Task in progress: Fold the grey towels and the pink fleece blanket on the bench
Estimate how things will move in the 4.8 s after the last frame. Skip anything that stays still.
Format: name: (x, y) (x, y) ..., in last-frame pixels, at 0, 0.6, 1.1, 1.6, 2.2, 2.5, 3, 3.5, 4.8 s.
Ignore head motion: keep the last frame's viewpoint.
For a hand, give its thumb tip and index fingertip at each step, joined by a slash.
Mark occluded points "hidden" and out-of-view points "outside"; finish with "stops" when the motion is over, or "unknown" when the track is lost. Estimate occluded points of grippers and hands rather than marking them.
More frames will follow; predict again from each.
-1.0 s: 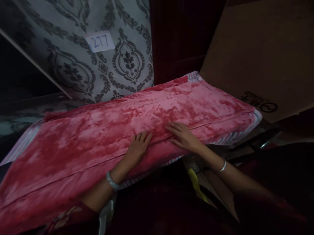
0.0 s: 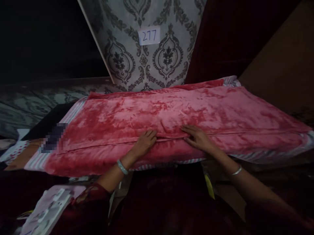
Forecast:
pink fleece blanket: (167, 114) (161, 116) (157, 118) (158, 114) (165, 112) (166, 114) (156, 115) (153, 115) (157, 114)
left hand: (153, 141)/(155, 140) (152, 140)/(157, 139) (152, 140)/(156, 141) (152, 140)/(155, 142) (151, 139)/(156, 134) (153, 143)/(156, 140) (118, 144)/(123, 134) (70, 152)/(67, 141) (60, 150)/(60, 150)
right hand: (185, 136)/(180, 130) (176, 103)/(174, 101) (167, 95)/(167, 97) (166, 96)/(166, 93) (179, 132)/(174, 132) (178, 133)/(178, 136) (166, 143)/(160, 135) (172, 138)/(163, 135) (172, 139)/(162, 136)

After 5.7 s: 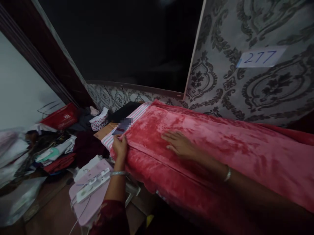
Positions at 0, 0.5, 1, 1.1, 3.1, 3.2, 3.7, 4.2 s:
pink fleece blanket: (223, 145) (195, 138) (192, 140) (192, 140) (224, 152) stops
left hand: (124, 137)/(122, 136) (123, 137)/(122, 138) (124, 136)/(121, 138) (124, 136)/(121, 138) (178, 125)/(177, 121) (191, 125)/(189, 119) (201, 124)/(200, 118) (249, 131)/(246, 124)
right hand: (166, 148)/(161, 140) (153, 121)/(151, 116) (150, 119)/(147, 113) (146, 120)/(143, 115) (210, 150)/(209, 138) (208, 147)/(206, 136) outside outside

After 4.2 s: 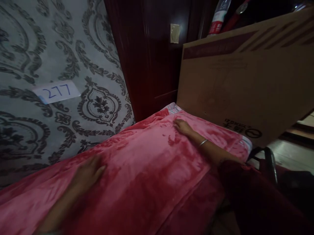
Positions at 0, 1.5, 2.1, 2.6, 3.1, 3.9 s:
pink fleece blanket: (120, 176) (125, 170) (126, 170) (127, 167) (125, 169) (135, 170)
left hand: (112, 161)/(112, 152) (144, 153)/(143, 143) (144, 152)/(142, 143) (144, 150)/(142, 141) (144, 149)/(143, 141) (157, 159)/(156, 149)
right hand: (174, 125)/(171, 122) (187, 113)/(189, 113) (198, 119)/(202, 122) (209, 125)/(216, 127) (216, 127)/(220, 127) (224, 125)/(222, 125)

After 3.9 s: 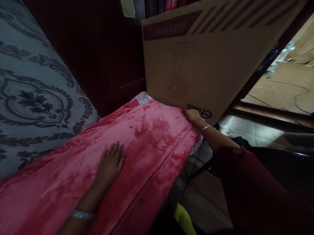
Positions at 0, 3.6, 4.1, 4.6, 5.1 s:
pink fleece blanket: (101, 173) hidden (78, 210) outside (95, 208)
right hand: (186, 112)/(185, 112) (124, 172)/(118, 160) (122, 169)/(118, 161) outside (69, 212)/(67, 208)

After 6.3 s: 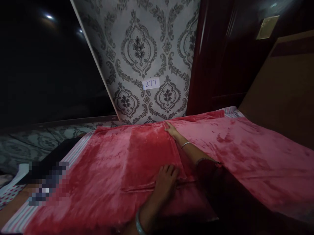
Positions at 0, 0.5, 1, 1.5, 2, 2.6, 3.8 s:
left hand: (173, 177)/(179, 170) (178, 177)/(183, 170) (180, 176)/(186, 168) (150, 142)/(153, 138) (149, 133)/(145, 129) (148, 133)/(144, 128) (150, 172)/(149, 157)
right hand: (164, 128)/(164, 120) (167, 129)/(167, 123) (170, 137)/(171, 127) (164, 132)/(165, 124) (158, 134)/(161, 128) (159, 133)/(163, 128) (163, 169)/(162, 154)

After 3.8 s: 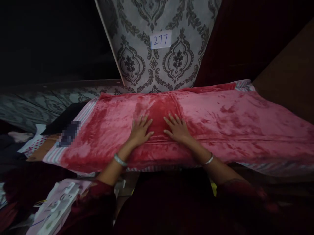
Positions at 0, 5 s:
pink fleece blanket: (204, 117) (176, 125)
left hand: (152, 132)/(152, 120) (111, 109)/(109, 108)
right hand: (163, 129)/(164, 118) (123, 162)/(120, 147)

